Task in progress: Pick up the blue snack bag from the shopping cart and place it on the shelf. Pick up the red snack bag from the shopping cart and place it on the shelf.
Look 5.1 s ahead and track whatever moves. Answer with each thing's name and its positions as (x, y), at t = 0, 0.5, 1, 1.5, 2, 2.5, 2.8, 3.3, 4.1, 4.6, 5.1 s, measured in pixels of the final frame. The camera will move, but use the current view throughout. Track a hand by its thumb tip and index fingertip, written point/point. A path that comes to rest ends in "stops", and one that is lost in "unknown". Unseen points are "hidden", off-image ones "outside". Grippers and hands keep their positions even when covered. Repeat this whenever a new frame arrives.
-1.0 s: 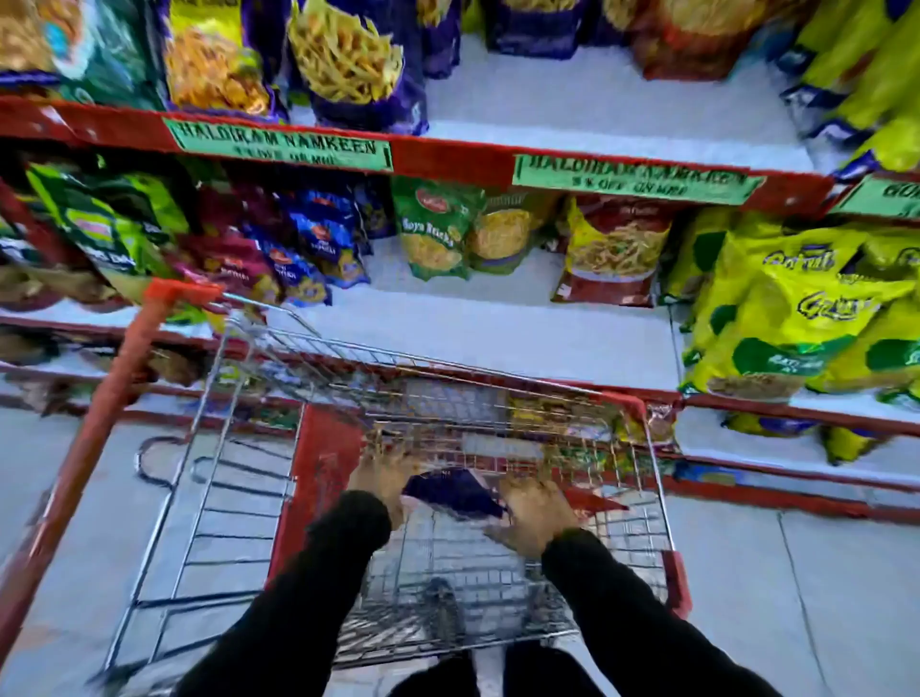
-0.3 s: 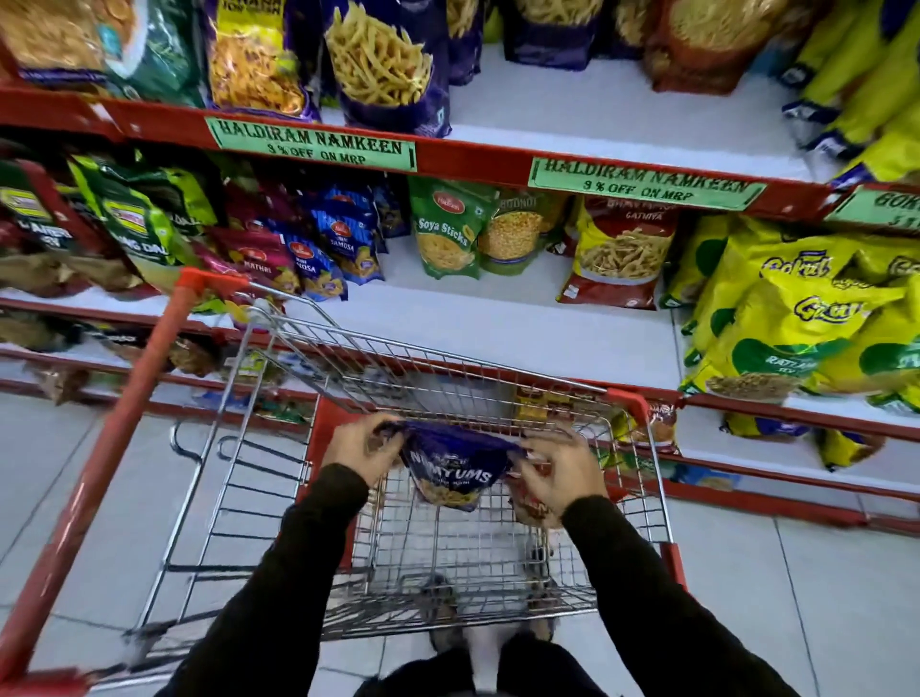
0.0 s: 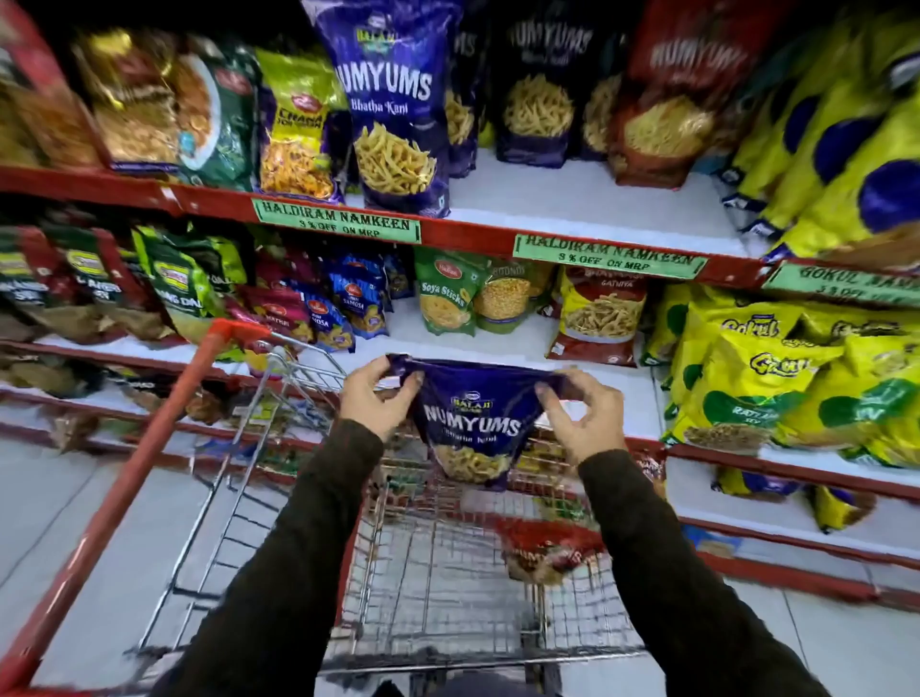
blue Numyums snack bag: (473, 423) (567, 190) (575, 102) (553, 97) (539, 114) stops
red Numyums snack bag: (546, 549) (546, 549) (546, 549) (546, 549) (546, 549) (546, 549) (546, 549) (544, 545) (592, 414) (714, 183) (702, 123)
left hand: (417, 377)/(409, 379) (503, 72)/(475, 85) outside (506, 68)/(497, 99) (481, 126)/(462, 138) (491, 190)/(475, 169) (488, 379)/(509, 356) (497, 529)/(495, 519) (551, 379)/(545, 371) (685, 81)/(695, 88) (682, 34)/(660, 48)
right hand: (538, 385)/(536, 385) (681, 89)/(685, 100) outside (597, 83)/(596, 105) (580, 148)/(565, 153) (587, 222)/(593, 199) (606, 406)/(585, 383) (604, 550)/(596, 539) (684, 398)/(690, 396) (880, 107)/(874, 105) (830, 42)/(824, 47)

